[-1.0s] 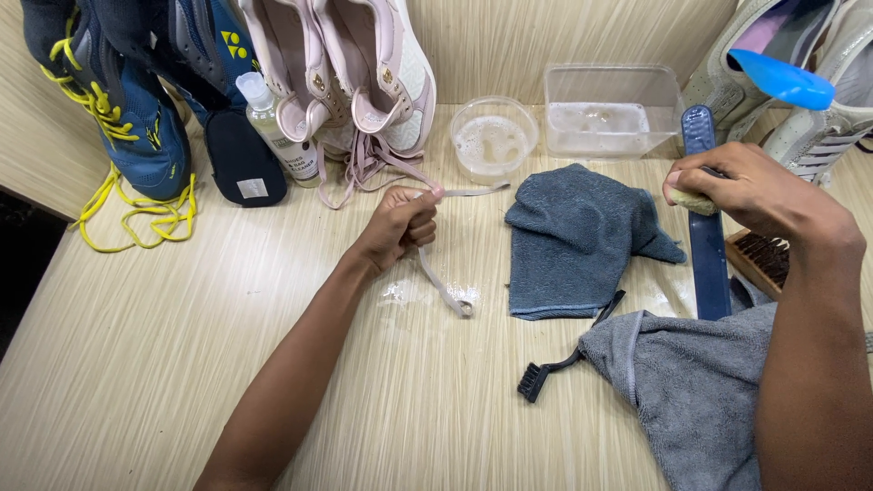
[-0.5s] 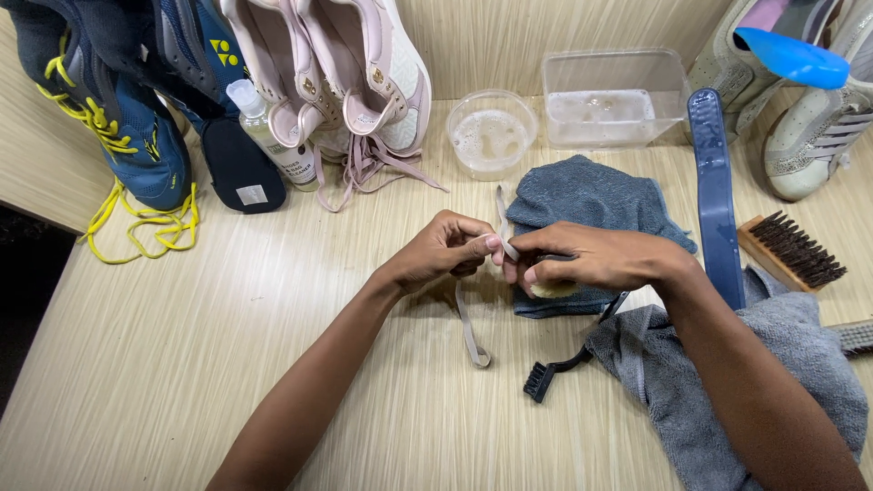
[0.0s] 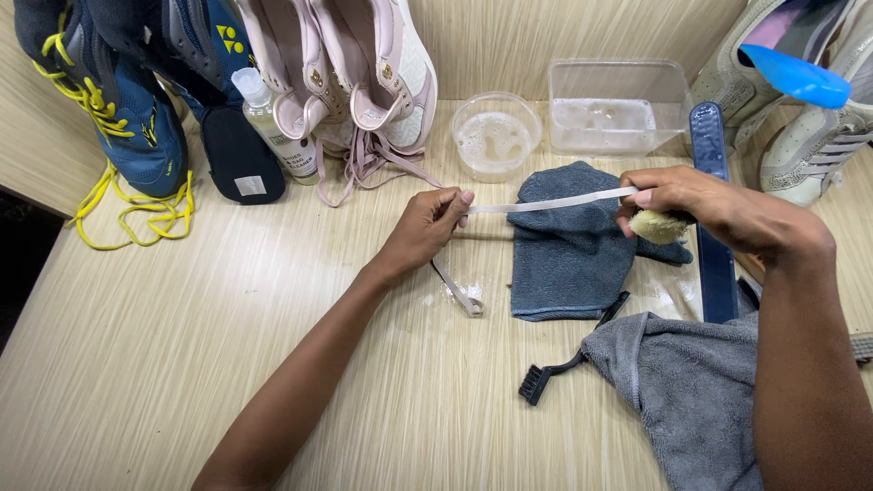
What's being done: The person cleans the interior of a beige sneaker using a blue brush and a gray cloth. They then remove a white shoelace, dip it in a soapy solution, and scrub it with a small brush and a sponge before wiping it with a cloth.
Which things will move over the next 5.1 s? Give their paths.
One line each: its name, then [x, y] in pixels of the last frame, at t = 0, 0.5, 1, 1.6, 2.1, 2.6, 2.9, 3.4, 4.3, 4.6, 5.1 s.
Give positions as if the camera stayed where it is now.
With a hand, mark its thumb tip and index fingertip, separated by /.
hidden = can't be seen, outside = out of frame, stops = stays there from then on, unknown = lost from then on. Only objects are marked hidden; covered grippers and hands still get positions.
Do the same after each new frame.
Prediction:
white shoelace: [464, 211] [510, 239] [492, 228] [473, 239] [463, 243] [422, 257] [441, 264] [432, 261] [427, 252] [424, 259] [421, 259]
brown brush with yellow bristles: [659, 222] [598, 263] [634, 224] [575, 204] [552, 212] [466, 224] [501, 215] [480, 223] [488, 214] [509, 199] [487, 214]
dark blue cloth: [580, 243] [580, 243] [580, 243] [612, 229] [631, 215] [607, 214] stops
left hand: [470, 194]/[460, 227] [524, 241]/[528, 245] [502, 226]/[497, 249] [492, 226]/[502, 234] [480, 233]/[483, 243] [432, 229]/[419, 248] [461, 248]/[453, 253] [451, 247]/[454, 238] [446, 241]/[452, 242] [443, 251]/[448, 248] [442, 249]/[445, 248]
right hand: [633, 199]/[629, 236] [569, 249]/[559, 221] [612, 200]/[604, 187] [527, 215]/[568, 179] [520, 212]/[554, 180] [421, 228]/[465, 209] [459, 213]/[506, 187] [448, 242]/[490, 201] [447, 234]/[478, 195] [461, 215]/[504, 177] [446, 240]/[477, 193]

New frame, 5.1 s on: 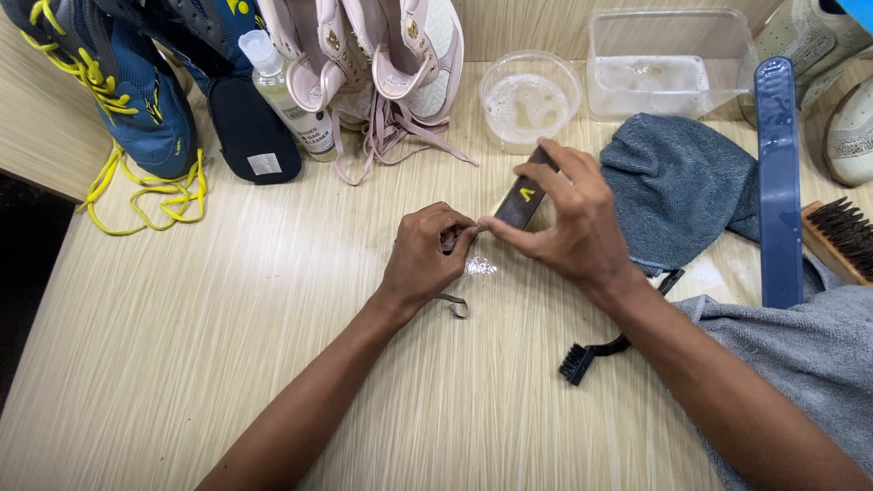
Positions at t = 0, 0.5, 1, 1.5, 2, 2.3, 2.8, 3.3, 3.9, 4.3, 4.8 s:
white shoelace: [452, 240] [453, 242] [448, 234] [443, 225] [457, 217] [458, 215] [458, 219] [464, 217] [465, 222] [460, 236] [457, 236]
brown brush with yellow bristles: [527, 191] [519, 209] [523, 203] [540, 191] [663, 158] [675, 196] stops
small black brush: [615, 345] [615, 345] [615, 345] [615, 345] [615, 345] [620, 337] [605, 319] [699, 63] [722, 66] [602, 194] [581, 208]
left hand: [475, 230]/[478, 228] [475, 230]/[478, 229] [467, 223]/[469, 224] [464, 216]/[461, 214] [467, 212]/[461, 217] [468, 213]/[470, 207] [471, 213]/[472, 212] [473, 214]/[474, 213] [483, 222]/[483, 216] [477, 232]/[478, 231] [472, 233]/[472, 237]
right hand: [482, 221]/[516, 168] [477, 246]/[504, 194] [480, 235]/[509, 190] [497, 224]/[521, 177] [694, 115]/[674, 124] [627, 337]/[634, 304] [602, 325]/[611, 318] [688, 65]/[684, 59] [662, 53]/[708, 51] [577, 193]/[592, 196] [563, 202]/[578, 207]

